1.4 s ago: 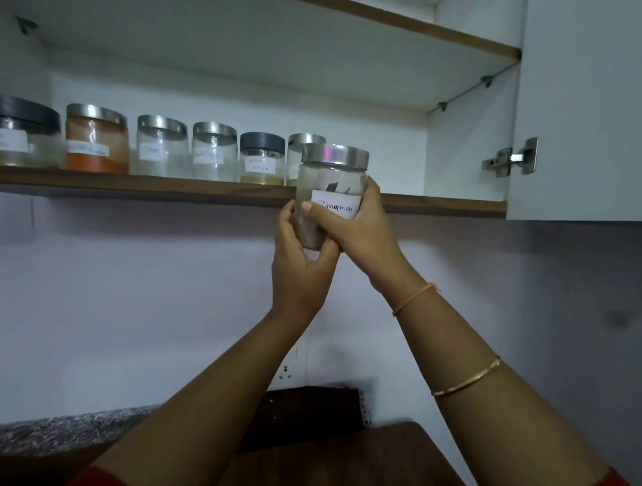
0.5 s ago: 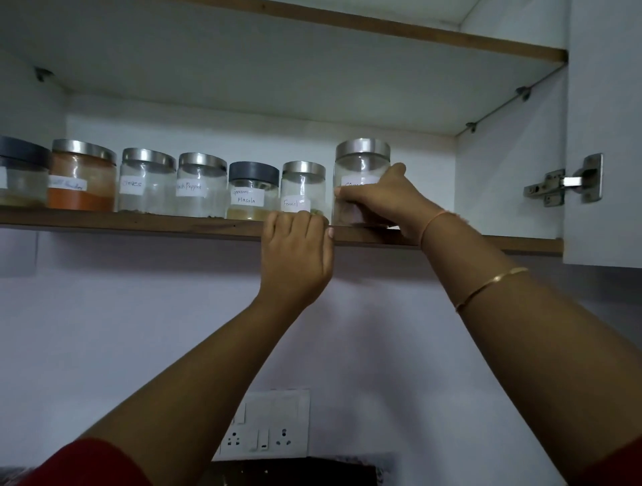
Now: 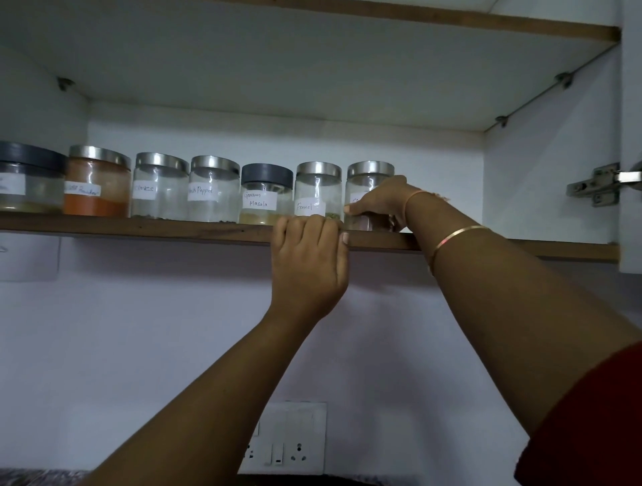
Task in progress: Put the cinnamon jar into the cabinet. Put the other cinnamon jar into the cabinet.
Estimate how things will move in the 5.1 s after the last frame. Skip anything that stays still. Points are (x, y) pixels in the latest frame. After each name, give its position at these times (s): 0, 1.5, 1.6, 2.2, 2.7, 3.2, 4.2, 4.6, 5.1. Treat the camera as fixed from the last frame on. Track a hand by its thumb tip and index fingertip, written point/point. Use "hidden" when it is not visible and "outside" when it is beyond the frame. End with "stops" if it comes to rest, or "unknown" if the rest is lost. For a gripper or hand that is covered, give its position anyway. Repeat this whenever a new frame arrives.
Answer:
left hand: (337, 230)/(327, 236) (265, 323)/(273, 279) (235, 365)/(245, 319) outside outside outside outside outside unknown
right hand: (339, 209)/(383, 191) (322, 290)/(335, 254) (295, 343)/(307, 304) outside outside outside (124, 445)/(178, 422) outside/(90, 400) outside/(34, 383)

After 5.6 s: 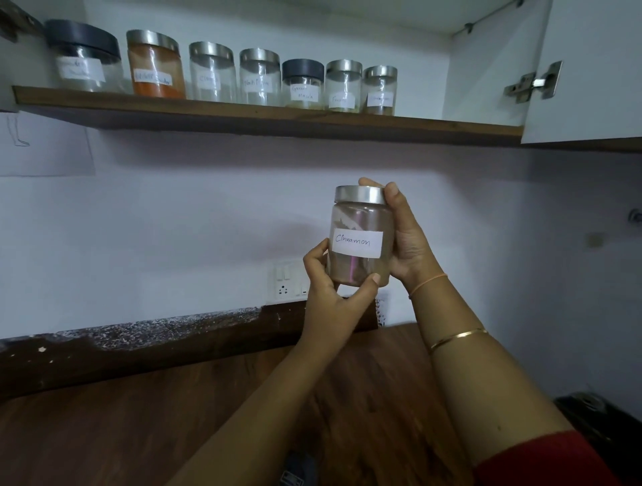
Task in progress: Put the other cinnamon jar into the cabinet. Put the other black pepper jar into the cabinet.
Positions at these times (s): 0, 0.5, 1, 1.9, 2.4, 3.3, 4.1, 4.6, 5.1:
cinnamon jar with steel lid: (360, 236) (373, 211) (440, 113) (428, 90) (410, 96) stops
black pepper jar with grey lid: (298, 471) (298, 471) (298, 471) (298, 471) (298, 471) (298, 471) (298, 471) (298, 471) outside
left hand: (381, 279)/(337, 238) (396, 239)/(354, 216) (444, 160)/(414, 121) (402, 116)/(393, 123) (400, 117)/(389, 121) (411, 133)/(399, 110) (307, 283)/(295, 272) (261, 436)/(252, 411) (232, 480)/(223, 468)
right hand: (382, 190)/(352, 187) (376, 190)/(388, 172) (421, 118)/(456, 82) (417, 98)/(443, 80) (399, 106)/(430, 83) (416, 105)/(420, 98) (341, 273)/(338, 257) (280, 451)/(284, 417) outside/(279, 443)

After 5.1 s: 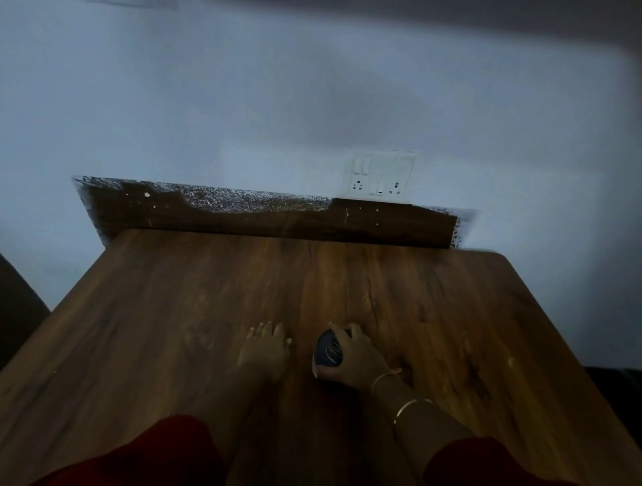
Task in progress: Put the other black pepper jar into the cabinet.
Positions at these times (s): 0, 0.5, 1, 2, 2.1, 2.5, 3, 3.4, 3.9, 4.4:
black pepper jar with grey lid: (329, 356) (332, 265) (357, 150) (437, 45) (452, 47) (532, 69) (602, 77) outside outside outside
left hand: (287, 335)/(280, 324) (298, 254)/(317, 263) (334, 156)/(338, 158) (461, 92)/(384, 39) (473, 94)/(401, 43) (538, 102)/(496, 69) (639, 96)/(576, 67) outside outside outside
right hand: (311, 368)/(331, 321) (331, 262)/(366, 219) (395, 117)/(409, 100) outside outside outside outside outside outside outside

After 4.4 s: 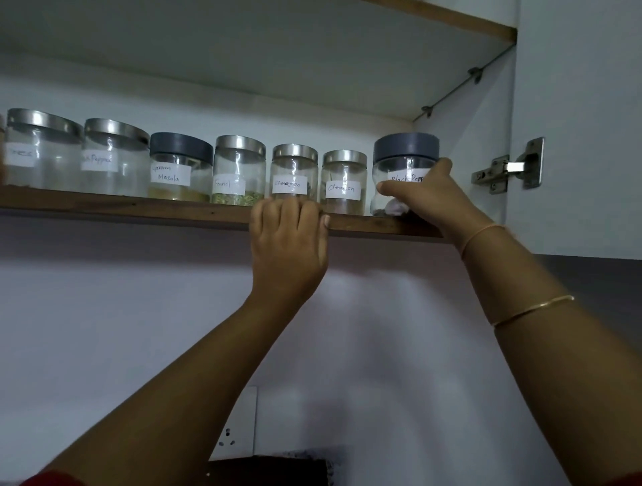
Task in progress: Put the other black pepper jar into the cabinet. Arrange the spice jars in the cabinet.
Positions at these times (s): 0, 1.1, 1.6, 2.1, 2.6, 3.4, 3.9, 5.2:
black pepper jar with grey lid: (404, 176) (393, 190) (393, 191) (401, 185) (401, 185) hidden hidden hidden
left hand: (317, 214)/(306, 217) (315, 214)/(307, 211) (317, 219)/(308, 221) (243, 176)/(252, 162) outside outside outside outside
right hand: (379, 185)/(417, 165) (368, 209)/(392, 197) (384, 221)/(391, 211) (273, 187)/(282, 187) (44, 114)/(82, 128) outside outside outside

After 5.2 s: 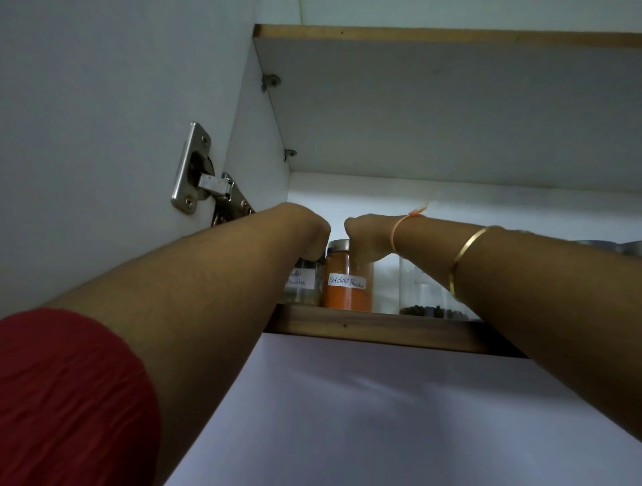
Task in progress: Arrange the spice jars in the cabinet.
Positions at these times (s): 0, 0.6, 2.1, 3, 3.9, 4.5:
wide coriander powder jar with grey lid: (301, 281) (315, 274) stops
red chilli powder jar: (348, 276) (364, 270) stops
cloves jar with steel lid: (431, 288) (431, 288) (406, 282) (402, 286) hidden hidden
black pepper jar with steel lid: (501, 283) (501, 283) (458, 285) (451, 288) (442, 254) (442, 254)
garam masala jar with grey lid: (582, 294) (582, 294) (582, 294) (582, 294) (580, 291) (542, 290)
fennel jar with steel lid: hidden hidden hidden hidden outside (607, 291)
left hand: (312, 254)/(304, 254) (405, 216)/(392, 203) (416, 254)/(408, 239) (417, 258)/(411, 221) (601, 258)/(570, 252) (561, 261)/(535, 256)
right hand: (347, 251)/(351, 245) (444, 195)/(456, 200) (468, 254)/(466, 248) (471, 245)/(459, 237) (633, 246)/(639, 254) (598, 255)/(591, 252)

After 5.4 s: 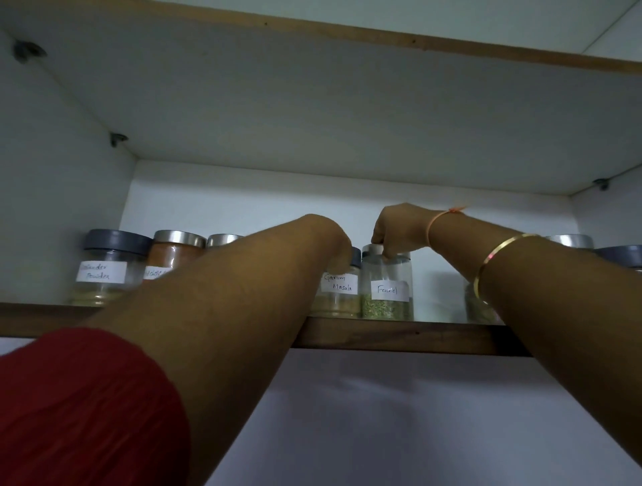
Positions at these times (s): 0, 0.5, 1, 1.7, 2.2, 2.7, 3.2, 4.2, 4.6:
cinnamon jar with steel lid: (485, 296) (485, 296) (485, 296) (485, 296) (499, 280) (466, 279) (451, 282) (439, 288) (442, 287)
cinnamon jar with steel lid: hidden (568, 272) (568, 272) (568, 272) (575, 283) (533, 282) (512, 284) (487, 289) (488, 289)
garam masala jar with grey lid: (338, 284) (342, 285) (342, 300) (342, 300) (342, 300) (342, 300) (342, 300) hidden hidden
left hand: (335, 261)/(340, 254) (341, 264)/(345, 229) (373, 247)/(369, 204) (509, 235)/(484, 200) (517, 258)/(496, 236) (487, 260)/(466, 234) (465, 259)/(444, 237) (437, 265)/(428, 251) (446, 259)/(446, 205)
right hand: (386, 249)/(381, 245) (376, 260)/(385, 262) (371, 250)/(380, 223) (547, 219)/(524, 208) (542, 255)/(549, 248) (510, 263)/(509, 240) (499, 251)/(499, 246) (486, 272)/(476, 261) (493, 276)/(485, 230)

